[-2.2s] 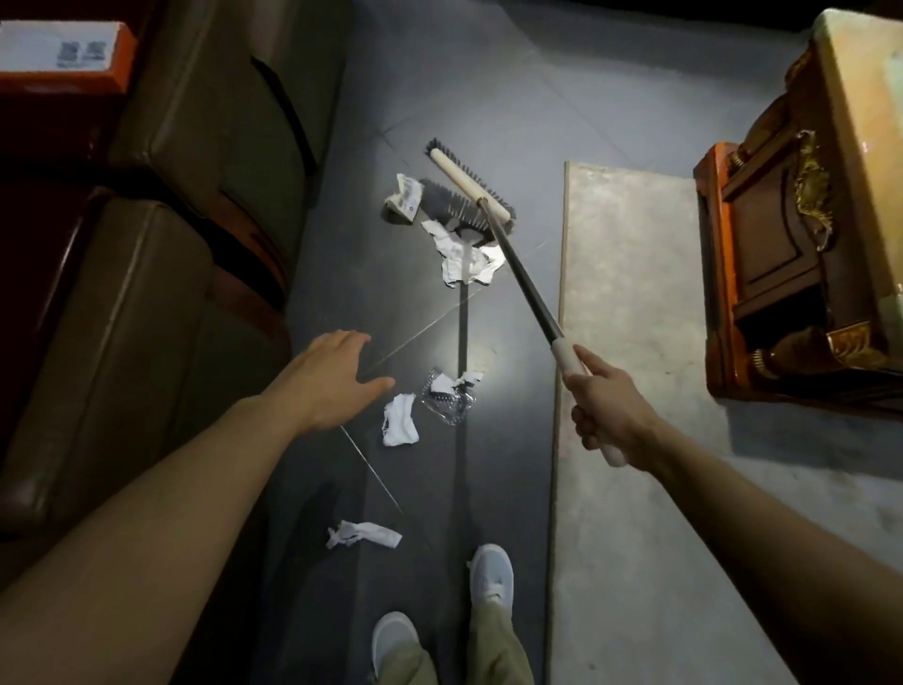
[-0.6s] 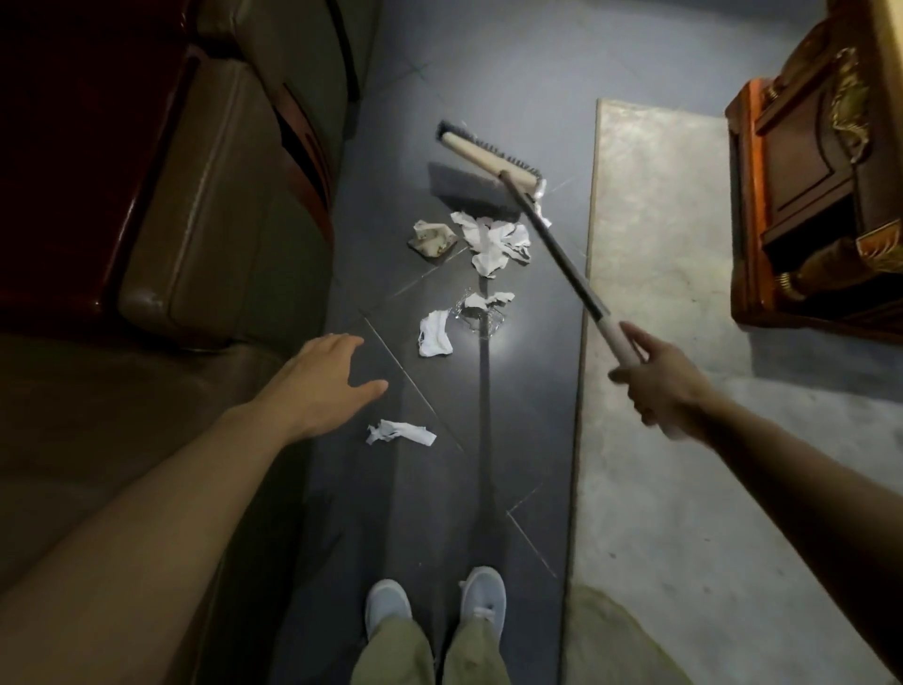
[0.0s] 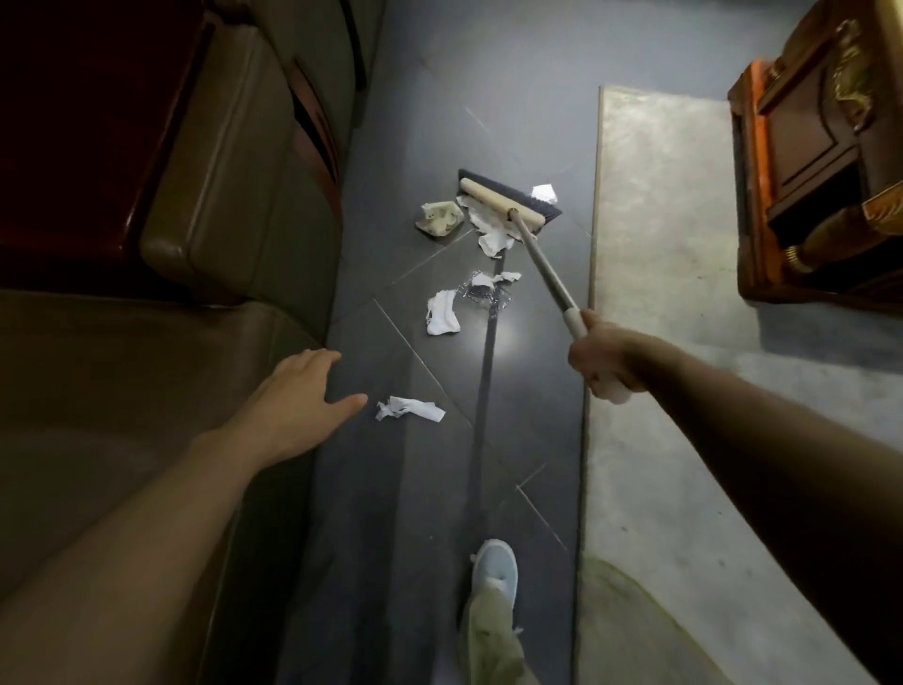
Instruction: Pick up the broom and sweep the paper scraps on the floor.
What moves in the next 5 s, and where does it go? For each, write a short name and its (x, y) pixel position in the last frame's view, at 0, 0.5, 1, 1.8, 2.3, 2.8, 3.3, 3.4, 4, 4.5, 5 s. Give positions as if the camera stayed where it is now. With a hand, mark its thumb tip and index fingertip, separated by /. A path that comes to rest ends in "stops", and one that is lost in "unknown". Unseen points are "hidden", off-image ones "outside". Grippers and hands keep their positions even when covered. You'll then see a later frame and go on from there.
broom with metal handle: (535, 250) (465, 479) (493, 515) (460, 544) outside (472, 537) (554, 544) (561, 506) (562, 429) outside outside
large crumpled white paper bunch: (490, 229) (431, 387) (433, 420) (433, 420) (403, 559) (444, 463) (444, 463) (444, 463) (444, 463) outside outside
clear plastic tray: (487, 292) (472, 385) (466, 451) (466, 451) (458, 609) (479, 412) stops
folded white paper scrap: (443, 312) (413, 371) (399, 446) (399, 446) hidden hidden hidden hidden hidden hidden hidden
long white paper scrap: (411, 410) (411, 410) (411, 410) (411, 410) (377, 539) (406, 669) hidden hidden hidden hidden hidden
left hand: (367, 392)/(336, 343) (297, 617)/(284, 525) outside outside outside outside outside outside outside outside outside
right hand: (584, 357)/(577, 310) (538, 674)/(547, 580) outside/(595, 593) (552, 681)/(535, 592) outside (557, 648)/(539, 571) outside/(705, 597) (734, 668)/(702, 573) (617, 548)/(611, 497) outside outside

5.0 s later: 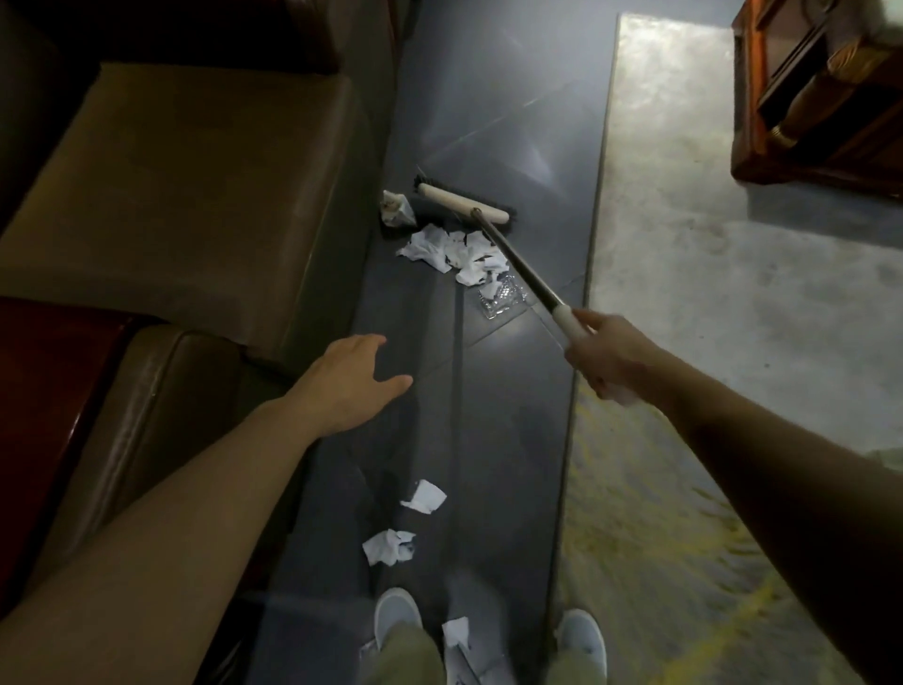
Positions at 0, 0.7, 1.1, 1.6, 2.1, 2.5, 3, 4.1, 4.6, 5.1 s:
broom with metal handle: (508, 250) (612, 351) (660, 309) (615, 476) outside (532, 623) (552, 643) (585, 653) outside (603, 654)
crumpled printed wrapper: (397, 209) (397, 209) (397, 209) (397, 209) (397, 209) (397, 209) (397, 209) (397, 209) (312, 598) (307, 614)
large crumpled white paper bunch: (454, 253) (502, 311) (467, 308) (467, 308) (463, 474) (478, 502) stops
clear plastic tray: (501, 297) (501, 297) (501, 297) (501, 297) (514, 552) (524, 516) stops
left hand: (413, 376)/(383, 331) (541, 472)/(486, 419) (541, 502)/(487, 445) (461, 646)/(409, 570) outside outside outside outside outside outside
right hand: (573, 346)/(560, 316) (790, 430)/(729, 375) (756, 407)/(718, 371) (695, 615)/(664, 547) outside outside/(591, 679) outside/(668, 663) outside/(728, 676) outside outside

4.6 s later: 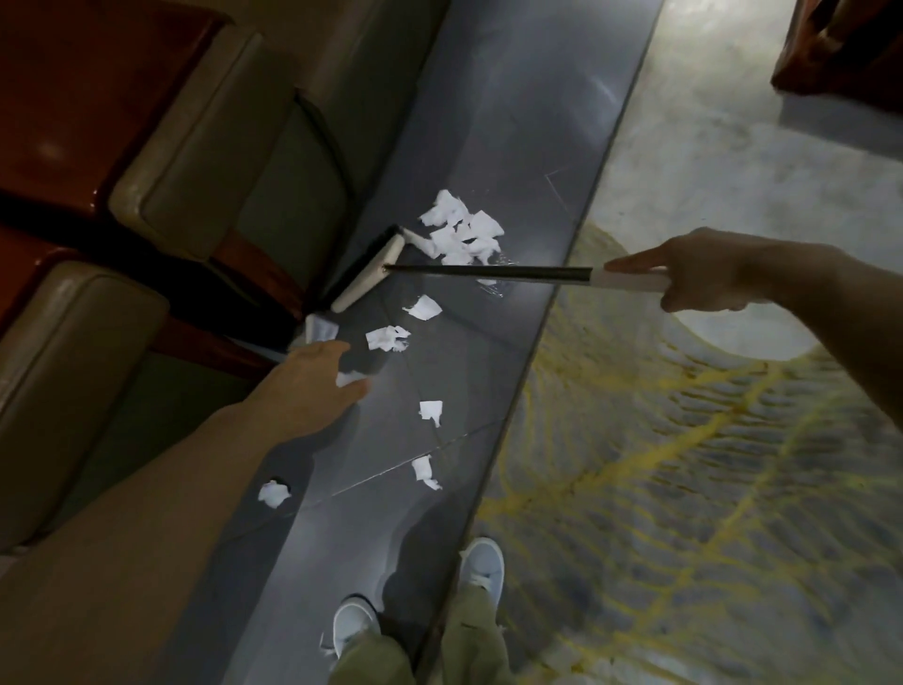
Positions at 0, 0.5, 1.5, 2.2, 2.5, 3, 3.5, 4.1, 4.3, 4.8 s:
broom with metal handle: (459, 271) (511, 199) (321, 532) (323, 474) (318, 485) outside outside outside outside outside
crumpled printed wrapper: (320, 329) (319, 349) (319, 363) stops
large crumpled white paper bunch: (463, 232) (463, 232) (295, 451) (287, 496) (287, 496) outside outside outside outside outside
crumpled white paper scrap: (388, 339) (388, 339) (360, 363) hidden hidden hidden hidden hidden hidden hidden
narrow white paper scrap: (425, 472) (425, 472) (425, 472) (425, 472) (425, 472) (415, 454) (456, 424) stops
left hand: (372, 379)/(341, 348) (365, 381)/(342, 339) (165, 620)/(182, 536) outside/(130, 650) outside/(98, 635) outside outside outside outside outside
right hand: (668, 294)/(604, 255) (603, 299)/(590, 252) outside/(379, 616) (380, 583)/(386, 534) (377, 607)/(382, 553) outside outside outside outside outside

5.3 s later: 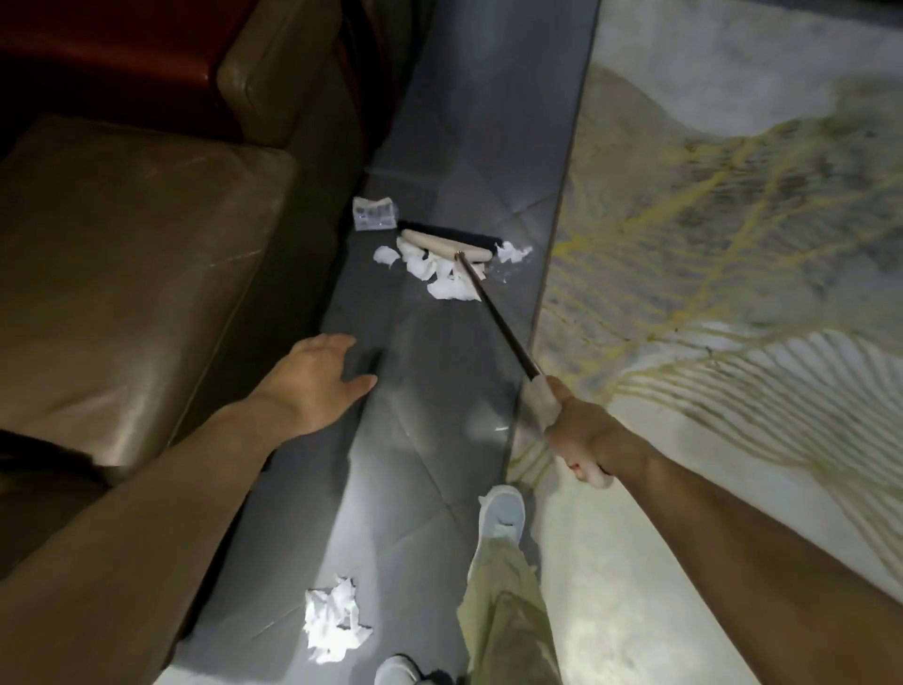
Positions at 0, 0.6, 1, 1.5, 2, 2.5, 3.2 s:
broom with metal handle: (487, 301) (492, 265) (444, 252) (507, 265) (563, 284) (445, 529) (415, 388)
large crumpled white paper bunch: (446, 275) (448, 300) (448, 300) (448, 300) (448, 300) (371, 428) (394, 431)
left hand: (380, 376)/(352, 332) (370, 434)/(338, 381) (351, 438)/(316, 399) (396, 389)/(359, 342) (353, 437)/(321, 392) (258, 637)/(242, 547) (273, 611)/(250, 540)
right hand: (553, 427)/(550, 367) (572, 383)/(550, 339) (526, 311)/(513, 291) (633, 410)/(607, 355) (613, 380)/(591, 347) outside/(489, 624) (472, 483)/(465, 446)

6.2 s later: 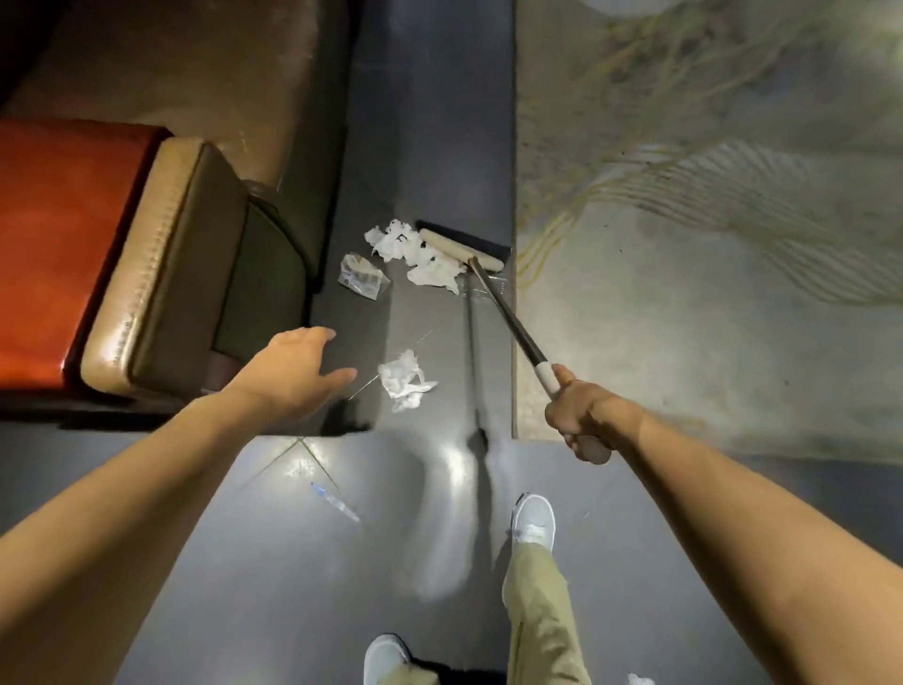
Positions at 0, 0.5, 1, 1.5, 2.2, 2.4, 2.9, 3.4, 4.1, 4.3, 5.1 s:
broom with metal handle: (497, 297) (505, 362) (432, 310) (478, 453) (580, 682) (562, 648) (516, 637) outside (677, 681) outside outside
crumpled printed wrapper: (363, 275) (363, 275) (363, 275) (362, 402) outside outside (389, 598) outside (384, 574) stops
large crumpled white paper bunch: (425, 260) (421, 344) (421, 344) (454, 444) (470, 571) stops
clear plastic tray: (484, 287) (465, 355) stops
left hand: (354, 365)/(329, 325) (356, 475)/(331, 421) (338, 493)/(308, 448) (366, 628)/(331, 563) outside outside outside outside outside outside outside
right hand: (567, 417)/(551, 368) (607, 472)/(569, 436) (508, 380)/(484, 363) (593, 578)/(559, 501) outside outside/(649, 676) outside/(593, 649) outside outside outside outside

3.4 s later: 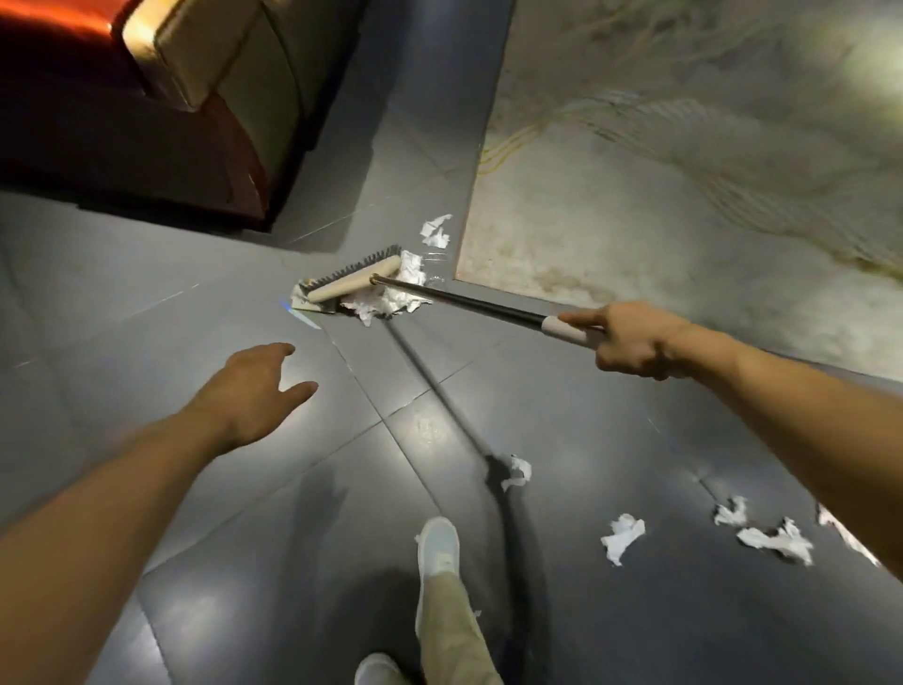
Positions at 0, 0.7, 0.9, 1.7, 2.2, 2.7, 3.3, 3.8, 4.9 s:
broom with metal handle: (432, 295) (478, 226) (476, 255) (487, 361) (437, 336) (588, 451) (785, 670) outside outside
crumpled printed wrapper: (306, 298) (319, 301) (319, 301) (319, 301) (335, 326) (439, 415) (540, 551) (540, 551) (557, 465)
large crumpled white paper bunch: (385, 294) (385, 294) (385, 294) (385, 294) (385, 294) (467, 407) (525, 469) stops
pen with blue cap: (301, 315) (301, 315) (301, 315) (301, 315) (301, 315) (405, 422) (476, 524) stops
left hand: (314, 380)/(288, 342) (349, 376)/(318, 342) (352, 399)/(320, 366) (414, 532)/(375, 489) (422, 533)/(374, 508) (557, 671)/(493, 632) outside outside outside
right hand: (609, 343)/(554, 309) (545, 292)/(520, 283) (542, 331)/(519, 308) (624, 467)/(585, 407) (560, 379)/(521, 350) (737, 512)/(688, 463) outside outside outside

